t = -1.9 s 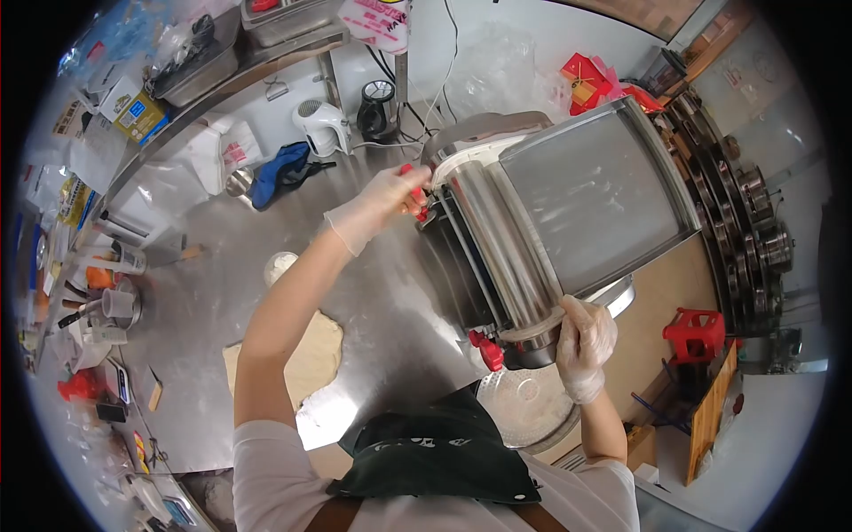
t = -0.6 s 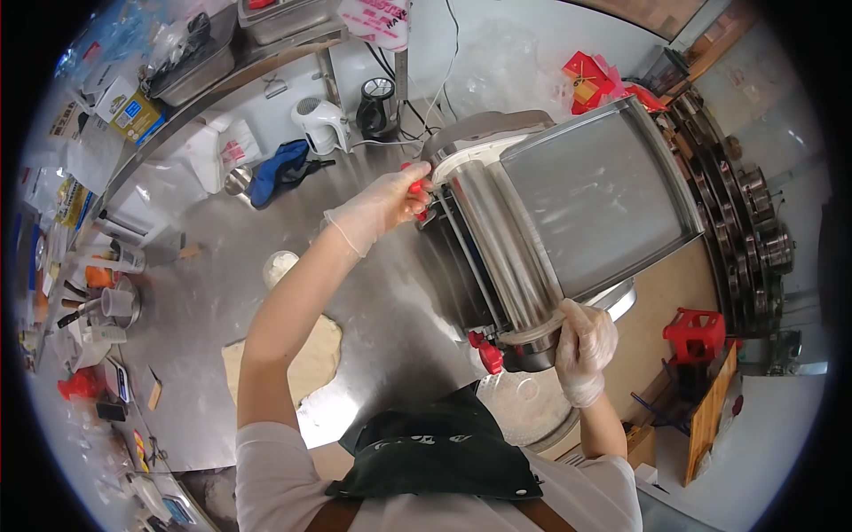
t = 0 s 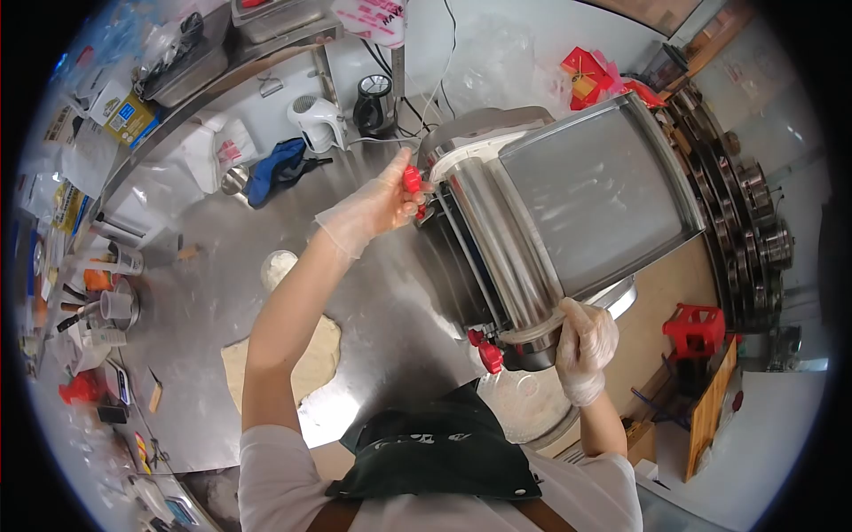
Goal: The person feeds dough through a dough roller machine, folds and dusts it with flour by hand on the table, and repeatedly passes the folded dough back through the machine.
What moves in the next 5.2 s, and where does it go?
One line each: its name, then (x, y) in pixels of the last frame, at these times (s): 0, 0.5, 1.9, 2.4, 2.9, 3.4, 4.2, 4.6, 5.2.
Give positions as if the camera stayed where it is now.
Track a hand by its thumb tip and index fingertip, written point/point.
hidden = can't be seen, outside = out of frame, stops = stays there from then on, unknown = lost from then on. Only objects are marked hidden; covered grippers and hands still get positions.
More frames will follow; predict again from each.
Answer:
left hand: (425, 175)/(422, 187) (425, 188)/(407, 157) (493, 330)/(507, 369) (504, 386)/(491, 355) (492, 364)/(495, 333) (509, 343)/(507, 365) (509, 367)/(497, 339) (500, 378)/(506, 380) (501, 365)/(492, 338)

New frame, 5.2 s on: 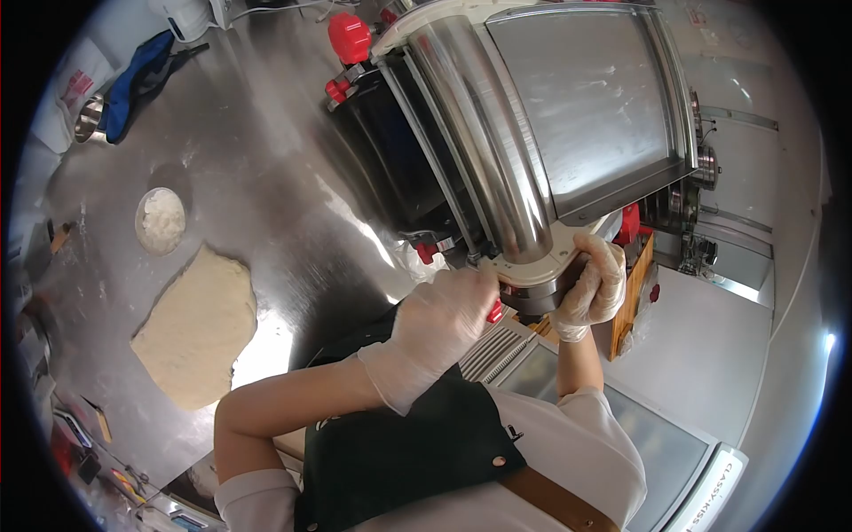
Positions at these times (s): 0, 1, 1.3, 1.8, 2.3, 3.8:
left hand: (487, 306)/(473, 273) (308, 309)/(283, 287) (225, 383)/(217, 379) (169, 413)/(165, 407) (189, 334)/(155, 319) (182, 409)/(182, 405)
right hand: (590, 255)/(592, 238) (210, 269)/(190, 242) (175, 219)/(167, 201) (142, 344)/(143, 342) (156, 271)/(144, 249) (243, 325)/(226, 323)

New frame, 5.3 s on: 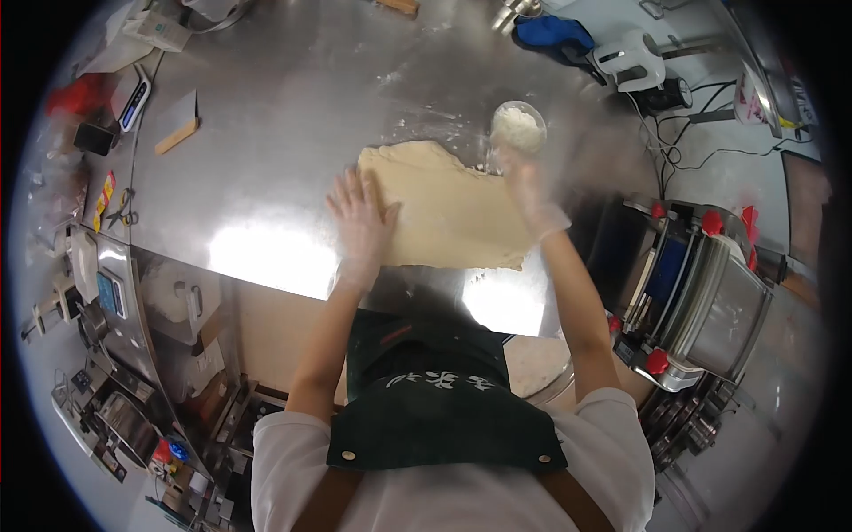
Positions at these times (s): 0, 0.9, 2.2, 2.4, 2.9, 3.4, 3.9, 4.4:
sheet of pale dough: (442, 210) (442, 215) (536, 236) (694, 301) (728, 326) (719, 318) (713, 316) (705, 305)
left hand: (393, 201)/(365, 172) (457, 180)/(449, 142) (490, 211)/(532, 197) (707, 312)/(709, 272) (741, 314)/(743, 289) (710, 334)/(735, 310) (708, 324)/(731, 304) (659, 249)/(655, 241)
right hand: (497, 158)/(493, 146) (513, 209)/(539, 190) (621, 279)/(600, 254) (748, 356)/(743, 331) (760, 348)/(758, 340) (754, 333)/(758, 330) (753, 342)/(757, 338) (747, 354)/(756, 348)

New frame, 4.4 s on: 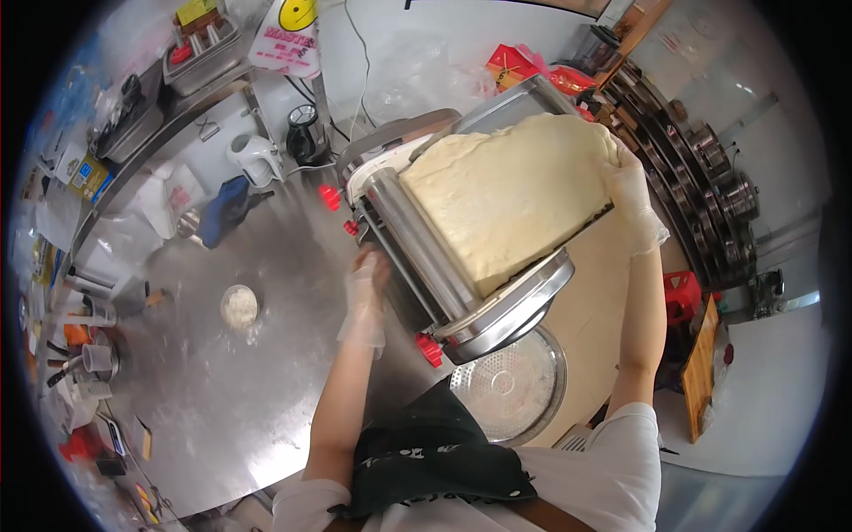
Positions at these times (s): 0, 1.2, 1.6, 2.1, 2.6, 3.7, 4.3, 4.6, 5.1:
sheet of pale dough: (509, 196) (471, 208) (463, 216) (459, 226) (456, 242) hidden hidden hidden (384, 292)
left hand: (371, 252)/(372, 247) (395, 252)/(407, 242) (389, 259)/(400, 250) (376, 269)/(388, 260) (364, 287)/(369, 277) unknown
right hand: (592, 155)/(599, 131) (496, 242)/(494, 205) (496, 242)/(494, 205) (503, 256)/(510, 221) (403, 356)/(407, 349) (416, 365)/(409, 366) (412, 372)/(405, 372) (410, 374)/(403, 374) (384, 350)/(387, 331)

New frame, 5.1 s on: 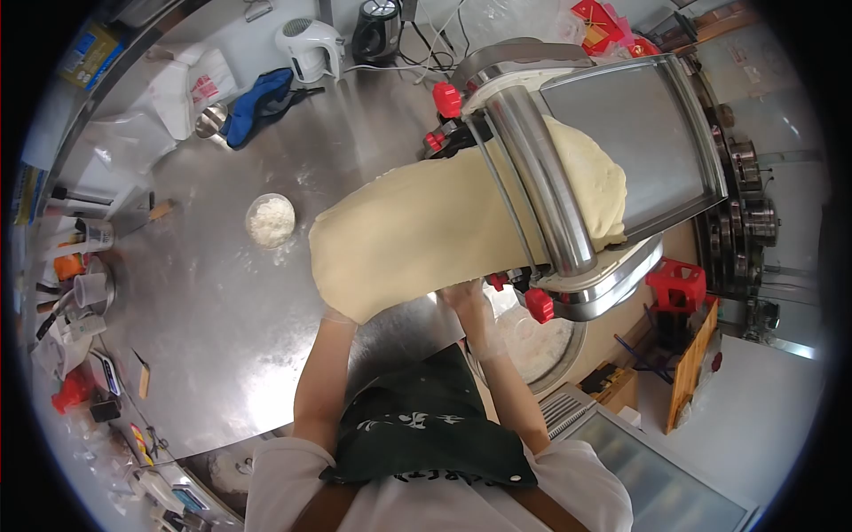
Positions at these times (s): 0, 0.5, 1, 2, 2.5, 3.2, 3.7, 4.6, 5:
sheet of pale dough: (455, 221) (423, 233) (408, 245) (356, 284) (277, 343) (290, 325) (302, 326) (296, 328) (264, 351)
right hand: (445, 286)/(453, 266) (456, 220)/(468, 201) (465, 212)/(478, 194) (457, 235)/(459, 221) (384, 284)/(383, 271) (280, 335)/(285, 327) (297, 344)/(294, 315) (300, 328)/(310, 312) (226, 407)/(220, 389)

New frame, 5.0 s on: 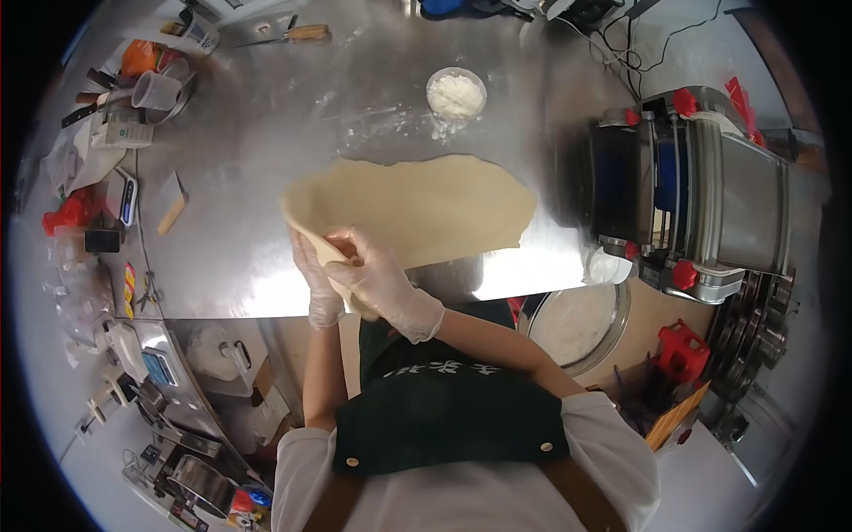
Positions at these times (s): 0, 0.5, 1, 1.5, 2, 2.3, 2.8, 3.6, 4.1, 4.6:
sheet of pale dough: (410, 213) (429, 212) (420, 213) (387, 219) (390, 217) (389, 215) (393, 214) (389, 212) (392, 213) (391, 222)
left hand: (317, 227)/(307, 208) (402, 210)/(388, 177) (405, 224)/(396, 201) (355, 235)/(349, 221) (356, 223)/(340, 208) (363, 212)/(346, 200) (362, 211)/(344, 195) (425, 272)/(415, 231) (362, 206)/(346, 194) (369, 224)/(353, 197)
right hand: (335, 261)/(334, 235) (434, 216)/(449, 196) (488, 216)/(494, 207) (412, 244)/(415, 215) (423, 186)/(435, 171) (399, 181)/(407, 175) (450, 99)/(453, 94) (431, 196)/(421, 173) (415, 179)/(427, 163) (409, 237)/(410, 195)

